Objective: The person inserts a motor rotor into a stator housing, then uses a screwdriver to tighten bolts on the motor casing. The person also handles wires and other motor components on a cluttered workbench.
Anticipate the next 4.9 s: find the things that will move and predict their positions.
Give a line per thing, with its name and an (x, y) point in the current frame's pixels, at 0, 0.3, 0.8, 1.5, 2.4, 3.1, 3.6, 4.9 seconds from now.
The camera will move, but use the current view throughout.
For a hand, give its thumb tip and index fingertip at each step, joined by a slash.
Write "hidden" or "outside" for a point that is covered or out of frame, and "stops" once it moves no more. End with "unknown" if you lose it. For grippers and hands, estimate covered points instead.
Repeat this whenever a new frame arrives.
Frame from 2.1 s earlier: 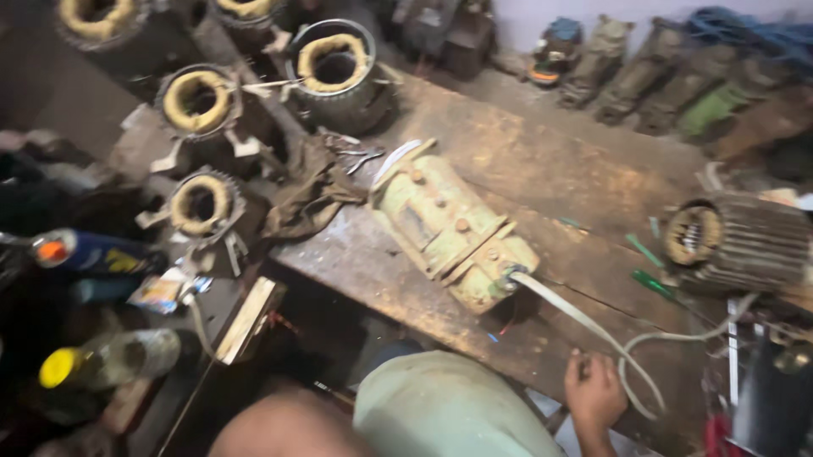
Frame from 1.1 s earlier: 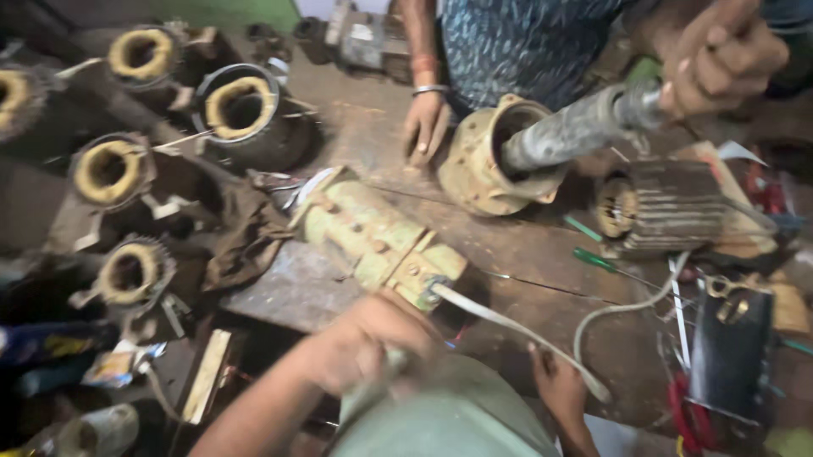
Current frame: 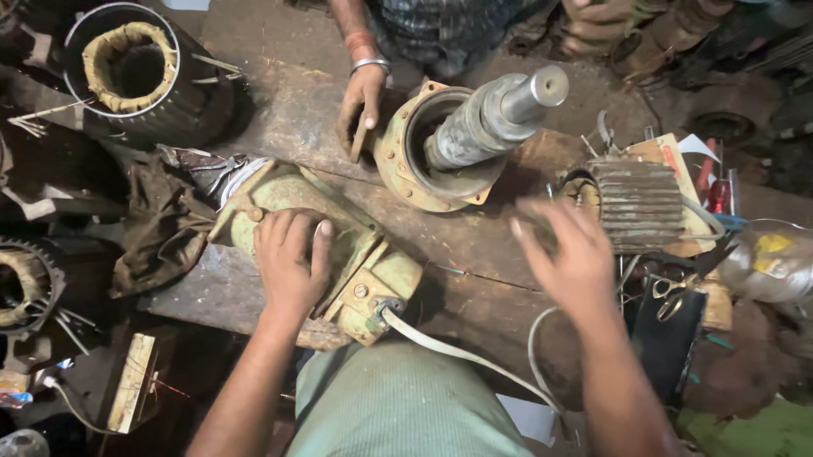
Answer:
rusty bolt: hidden hidden hidden (489, 239) hidden hidden hidden (444, 272)
left hand: (327, 225)/(320, 222) (326, 223)/(318, 220) (331, 228)/(320, 223) (326, 228)/(317, 228) (424, 137)/(421, 129) (424, 135)/(418, 127) (385, 165)/(388, 137) (323, 278)/(321, 262)
right hand: (521, 234)/(527, 217) (486, 136)/(498, 91) (481, 132)/(489, 100) (499, 241)/(500, 230) (490, 144)/(501, 98) (456, 112)/(458, 76) (456, 117)/(458, 71) (464, 137)/(489, 96)

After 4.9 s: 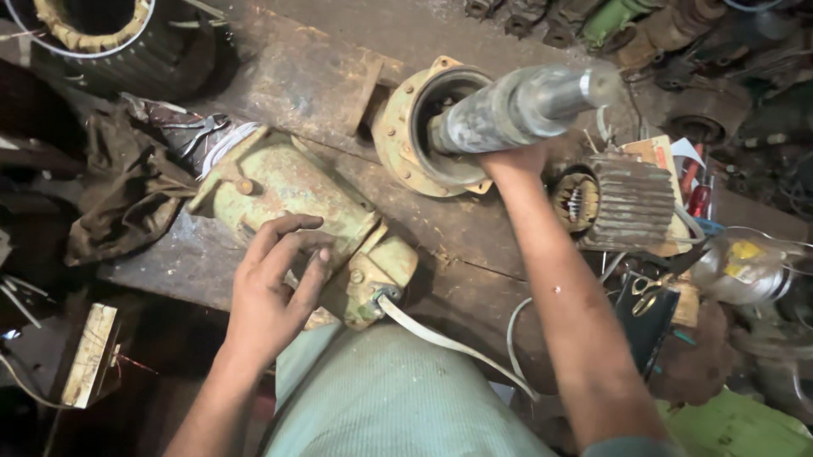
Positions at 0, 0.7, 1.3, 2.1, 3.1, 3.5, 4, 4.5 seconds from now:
left hand: (326, 256)/(325, 240) (320, 258)/(320, 243) (328, 257)/(328, 242) (325, 250)/(329, 236) (394, 193)/(388, 175) (326, 230)/(326, 210) (324, 233)/(329, 217) (351, 217)/(347, 194)
right hand: (472, 119)/(501, 78) (470, 135)/(497, 93) (472, 127)/(475, 89) (473, 113)/(489, 50) (471, 118)/(466, 100) (555, 167)/(569, 155) (495, 226)/(495, 213) (527, 126)/(525, 100)

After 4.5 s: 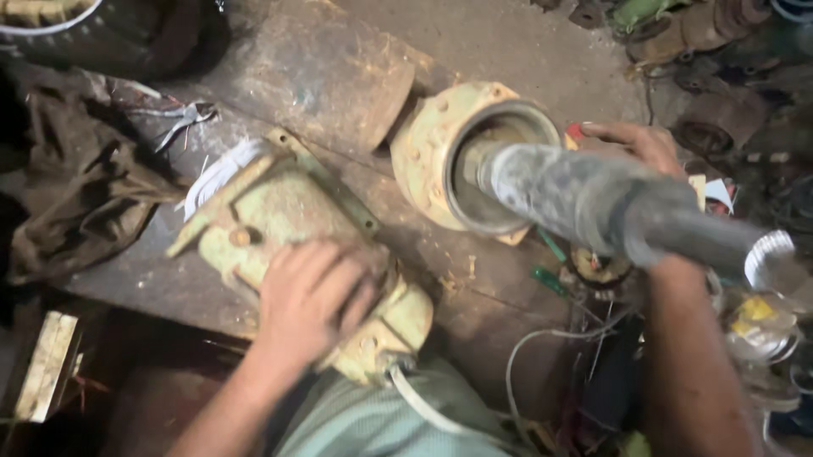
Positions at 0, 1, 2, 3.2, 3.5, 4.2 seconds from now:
rusty bolt: hidden hidden hidden outside outside (278, 413)
left hand: (372, 279)/(371, 257) (430, 234)/(442, 193) (495, 129)/(492, 112) outside (281, 409)/(276, 398) (253, 381)/(257, 370)
right hand: (582, 176)/(585, 145) (520, 150)/(485, 137) (520, 162)/(514, 136) (409, 453)/outside outside outside/(293, 445)

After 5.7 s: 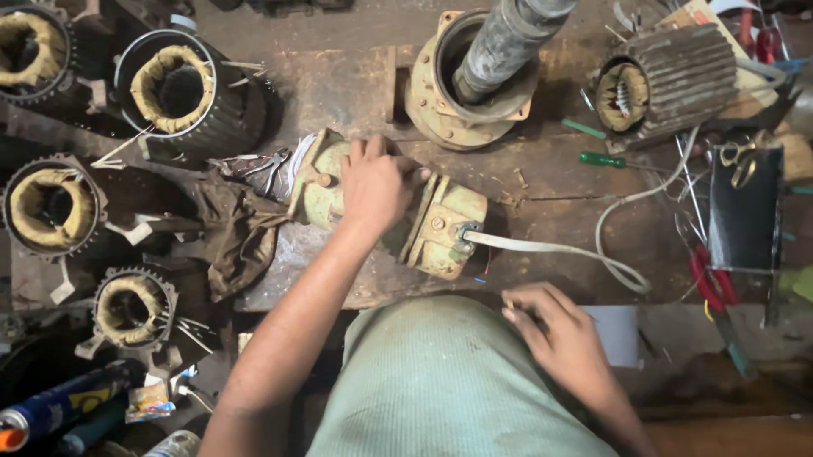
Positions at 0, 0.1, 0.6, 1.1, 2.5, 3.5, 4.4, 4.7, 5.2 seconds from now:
rusty bolt: (511, 306) (523, 315) (482, 188) (453, 184) stops
right hand: (511, 315)/(513, 299) (527, 322)/(531, 303) (480, 197)/(480, 182) (456, 192)/(461, 180) (462, 190)/(463, 179) (458, 192)/(461, 181) (459, 187)/(460, 174) stops

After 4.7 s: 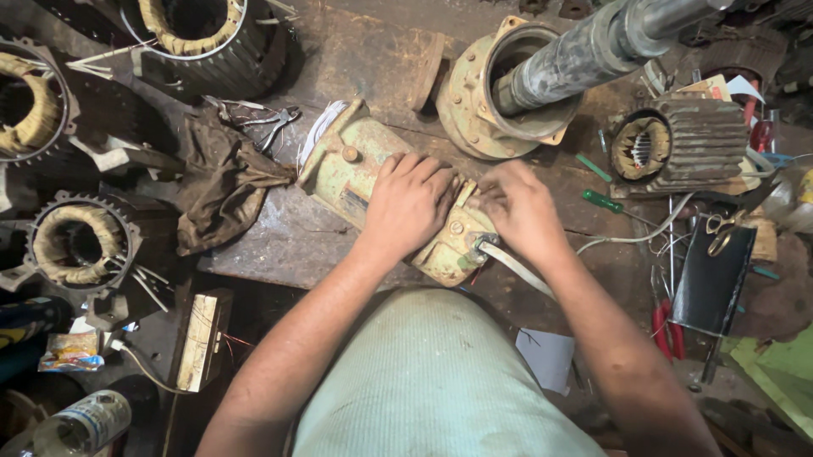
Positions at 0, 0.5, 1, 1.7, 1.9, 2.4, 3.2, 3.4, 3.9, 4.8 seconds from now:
left hand: (452, 190)/(451, 176) (453, 189)/(451, 176) (454, 190)/(449, 177) (453, 187)/(449, 177) (452, 188)/(447, 178) (455, 187)/(449, 179) (458, 186)/(451, 174) (458, 188)/(453, 176) (426, 239)/(428, 220) (377, 326)/(371, 311)
right hand: (477, 198)/(484, 187) (479, 194)/(482, 186) (481, 196)/(483, 186) (476, 200)/(484, 190) (478, 194)/(483, 185) (478, 198)/(487, 187) (476, 195)/(483, 186) (485, 191)/(488, 183) (515, 218)/(515, 203) (412, 310)/(404, 318)

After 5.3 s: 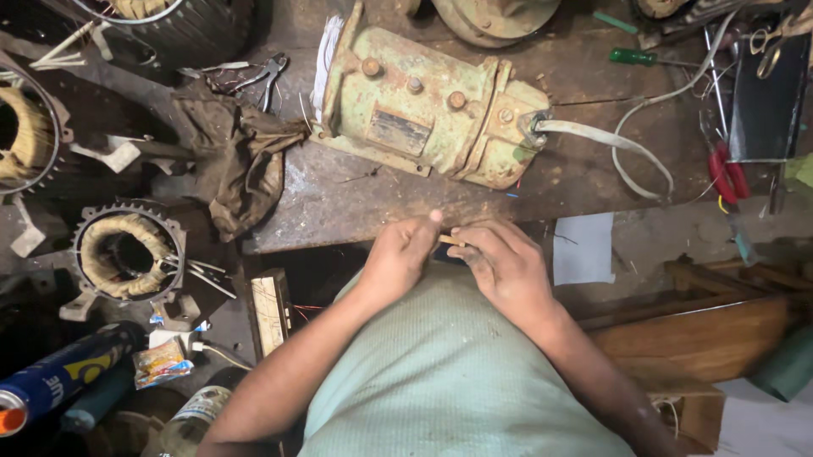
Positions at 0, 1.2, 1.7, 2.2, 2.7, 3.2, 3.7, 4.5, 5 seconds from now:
rusty bolt: (448, 240) (434, 222) (453, 224) (470, 204) (457, 196) (451, 158) (454, 153) stops
left hand: (437, 219)/(425, 250) (427, 209)/(421, 227) (444, 215)/(437, 218) (412, 170)/(401, 163) (420, 156)/(413, 149) (419, 143)/(419, 141) (431, 158)/(428, 154) stops
right hand: (457, 247)/(460, 233) (447, 224)/(451, 222) (460, 231)/(463, 223) (469, 204)/(472, 196) (459, 200)/(463, 191) (454, 163)/(459, 154) (457, 159)/(464, 150) stops

